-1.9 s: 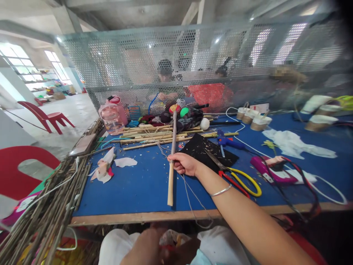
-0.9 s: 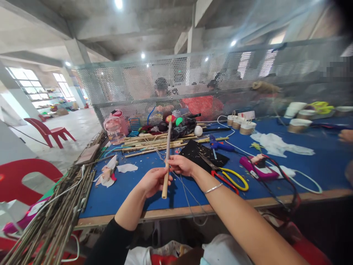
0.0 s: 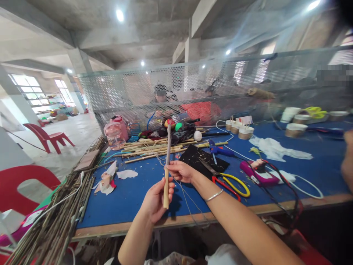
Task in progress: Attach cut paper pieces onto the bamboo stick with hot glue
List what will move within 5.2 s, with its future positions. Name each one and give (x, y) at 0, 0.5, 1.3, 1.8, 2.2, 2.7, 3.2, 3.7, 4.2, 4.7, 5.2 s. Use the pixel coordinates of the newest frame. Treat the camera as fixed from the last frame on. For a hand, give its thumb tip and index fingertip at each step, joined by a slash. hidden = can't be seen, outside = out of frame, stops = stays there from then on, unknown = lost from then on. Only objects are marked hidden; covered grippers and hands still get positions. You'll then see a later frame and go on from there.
left hand: (166, 178)/(171, 179) (169, 182)/(172, 181) (166, 181)/(166, 185) (169, 184)/(168, 185) (166, 179)/(172, 181) (166, 201)/(163, 210) (162, 195)/(164, 210) (168, 182)/(170, 186) (169, 184)/(166, 186) stops

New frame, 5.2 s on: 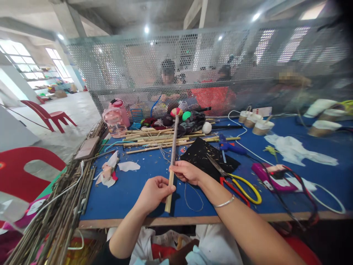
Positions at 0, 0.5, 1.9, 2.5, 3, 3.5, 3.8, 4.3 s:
pink and red paper scrap: (108, 177) (108, 177) (108, 177) (108, 177) (108, 177) (108, 177) (103, 177) (119, 190)
left hand: (176, 185)/(171, 186) (177, 187)/(172, 185) (173, 189)/(171, 186) (173, 192)/(169, 190) (175, 197)/(172, 195) (133, 176)/(130, 173) (119, 175)/(121, 177) (116, 183)/(117, 183)
right hand: (169, 166)/(172, 170) (168, 166)/(172, 170) (170, 167)/(172, 161) (171, 166)/(174, 156) (170, 161)/(170, 153) (175, 162)/(179, 152) (171, 171)/(172, 159) (129, 169)/(129, 169)

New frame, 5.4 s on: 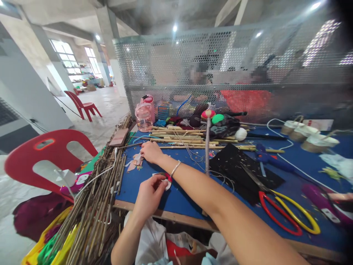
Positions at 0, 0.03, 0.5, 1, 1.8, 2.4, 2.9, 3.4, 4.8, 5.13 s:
long pink and green paper strip: (136, 161) (136, 161) (136, 161) (144, 157) (210, 175) (197, 198) (195, 195) (204, 199) (207, 212) (218, 218)
curved white paper piece: hidden hidden (178, 168) (176, 161) (182, 161) stops
pink and red paper scrap: (167, 182) (167, 182) (158, 184) (150, 162) stops
left hand: (167, 181)/(167, 180) (166, 181)/(166, 180) (175, 169)/(178, 168) (145, 159)/(142, 160) (186, 168)/(179, 162) (174, 179)/(179, 171) (149, 157)/(148, 159) (161, 152)/(158, 147) (178, 194)/(179, 193) (180, 197)/(184, 185)
right hand: (142, 154)/(141, 153) (141, 152)/(141, 154) (178, 162)/(180, 167) (179, 170)/(179, 158) (200, 164)/(201, 159) (200, 218)/(195, 188) (201, 202)/(199, 190) (206, 194)/(204, 180) (213, 223)/(223, 235) (231, 232)/(240, 244)

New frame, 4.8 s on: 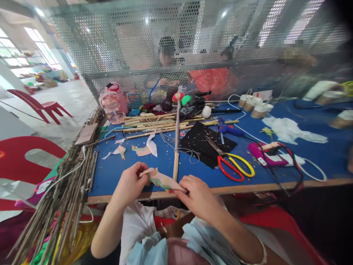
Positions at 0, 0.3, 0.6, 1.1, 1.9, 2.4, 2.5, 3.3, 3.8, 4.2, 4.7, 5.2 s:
red and yellow scissors: (228, 160) (228, 160) (228, 160) (228, 160) (224, 156) (238, 174) (235, 195) (177, 195) (177, 193) (176, 191) (196, 191) (234, 167)
long pink and green paper strip: (164, 181) (172, 185) (184, 191) (179, 174) (180, 169) (180, 167) (181, 166) (178, 164) (176, 162) (177, 165) (174, 166) (174, 166)
left hand: (148, 174)/(150, 173) (150, 176)/(155, 165) (177, 179)/(172, 178) (183, 173)/(175, 178) (167, 172)/(163, 169) (165, 158)/(163, 165) (166, 154)/(163, 163) (162, 157)/(161, 165) (160, 158)/(160, 166) (162, 161)/(162, 168) (144, 186)/(141, 183) (125, 142)/(112, 136)
right hand: (179, 190)/(186, 197) (194, 193)/(199, 199) (191, 192)/(197, 199) (185, 172)/(182, 173) (222, 160)/(224, 155) (230, 181)/(224, 167) (224, 202)/(213, 184) (182, 182)/(167, 189) (179, 181)/(168, 190) (178, 179)/(166, 188) (198, 178)/(183, 185) (223, 163)/(230, 158)

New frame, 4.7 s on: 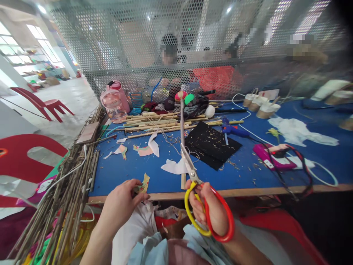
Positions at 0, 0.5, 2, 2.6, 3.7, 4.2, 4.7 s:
bamboo stick with colorful ball: (183, 138) (183, 138) (183, 138) (184, 139) (177, 134) (171, 120) (175, 135)
red and yellow scissors: (201, 195) (239, 169) (242, 163) stops
blue hot glue gun: (233, 130) (233, 130) (232, 128) (239, 111) (226, 148) (216, 175) hidden
long pink and green paper strip: (175, 167) (175, 167) (158, 162) (140, 163) stops
left hand: (146, 188)/(142, 184) (126, 142)/(113, 136) (156, 158)/(153, 152) (183, 144)/(181, 145) (184, 145)/(178, 147) (182, 139)/(176, 138) (184, 145)/(178, 147)
right hand: (203, 182)/(186, 188) (228, 165)/(235, 161) (236, 134)/(235, 127) (236, 117)/(233, 119) unknown

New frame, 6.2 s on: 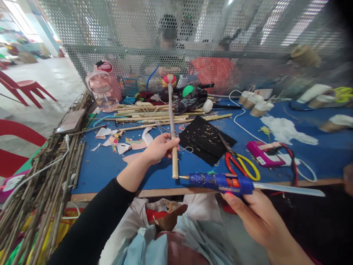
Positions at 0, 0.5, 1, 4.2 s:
blue hot glue gun: (222, 183) hidden hidden (248, 142)
left hand: (182, 139)/(175, 141) (177, 138)/(179, 136) (175, 139)/(179, 133) (174, 139)/(177, 133)

